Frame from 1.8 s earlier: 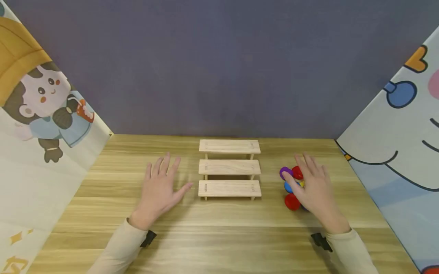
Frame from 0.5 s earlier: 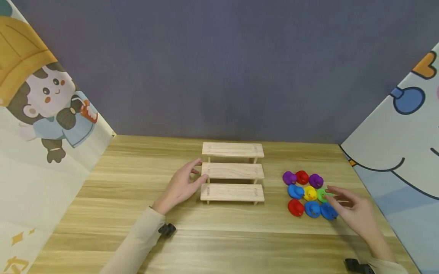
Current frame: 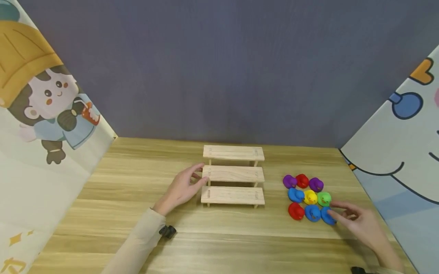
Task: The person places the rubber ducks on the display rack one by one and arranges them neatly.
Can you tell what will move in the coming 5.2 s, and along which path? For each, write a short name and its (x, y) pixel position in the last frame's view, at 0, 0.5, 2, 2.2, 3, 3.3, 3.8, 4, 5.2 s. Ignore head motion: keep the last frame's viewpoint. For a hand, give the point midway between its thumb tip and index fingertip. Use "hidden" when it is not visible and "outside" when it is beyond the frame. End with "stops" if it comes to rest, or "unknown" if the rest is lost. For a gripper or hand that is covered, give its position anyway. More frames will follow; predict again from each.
blue rubber duck: (329, 215) (329, 215) (323, 205) (320, 202) (307, 193) (303, 190) (293, 185) (291, 183) (255, 159)
right hand: (332, 209) (334, 214) (329, 204) (325, 200) (312, 193) (308, 191) (299, 187) (296, 185) (259, 159)

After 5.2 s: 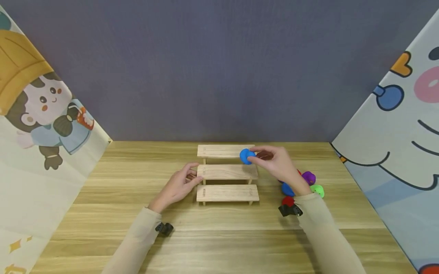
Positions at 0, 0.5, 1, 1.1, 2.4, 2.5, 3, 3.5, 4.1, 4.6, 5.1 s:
blue rubber duck: (247, 156) (239, 154) (229, 152) (226, 151) (213, 149) stops
right hand: (251, 156) (242, 154) (232, 151) (229, 150) (211, 146) (211, 145) (211, 145) (212, 145) (216, 145) (227, 149) (237, 152)

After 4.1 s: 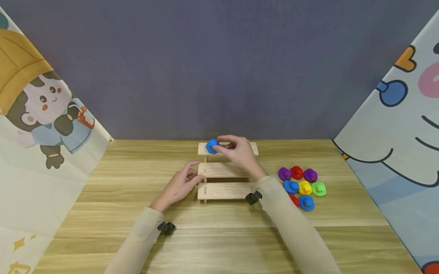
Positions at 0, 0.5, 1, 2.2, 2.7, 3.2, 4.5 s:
right hand: (216, 143) (227, 147) (238, 150) (276, 162) (295, 167) (312, 172) (321, 186)

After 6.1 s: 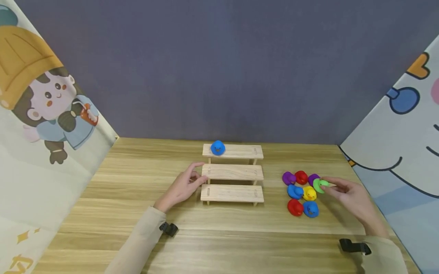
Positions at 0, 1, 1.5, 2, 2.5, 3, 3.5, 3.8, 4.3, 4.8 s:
green rubber duck: (320, 185) (305, 171) (293, 164) (281, 158) (268, 154) (256, 152) (246, 152) (241, 150) (236, 149) (233, 149)
right hand: (325, 183) (311, 170) (298, 163) (285, 157) (272, 153) (259, 150) (247, 149) (242, 148) (236, 147) (233, 146)

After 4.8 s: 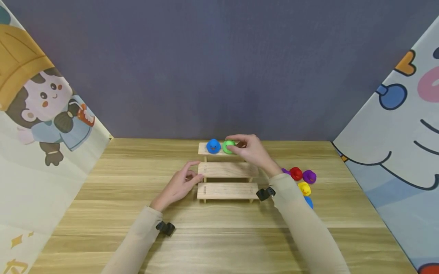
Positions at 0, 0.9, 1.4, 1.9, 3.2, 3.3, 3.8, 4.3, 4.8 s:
right hand: (228, 144) (228, 145) (228, 145) (236, 142) (270, 153) (273, 155) (292, 162) (310, 168) (315, 172)

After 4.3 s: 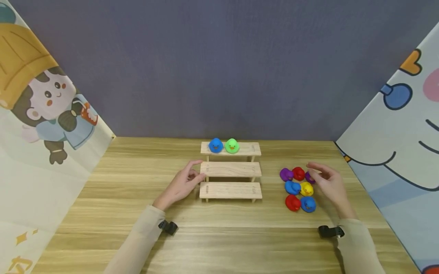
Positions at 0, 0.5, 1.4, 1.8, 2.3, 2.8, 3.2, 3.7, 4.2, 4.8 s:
purple rubber duck: (310, 177) (310, 177) (312, 176) (313, 174) (313, 171) (309, 166) (304, 163) (295, 158) (286, 153) (274, 148)
right hand: (313, 168) (318, 172) (317, 175) (318, 174) (318, 170) (316, 166) (310, 163) (301, 159) (291, 154) (279, 147)

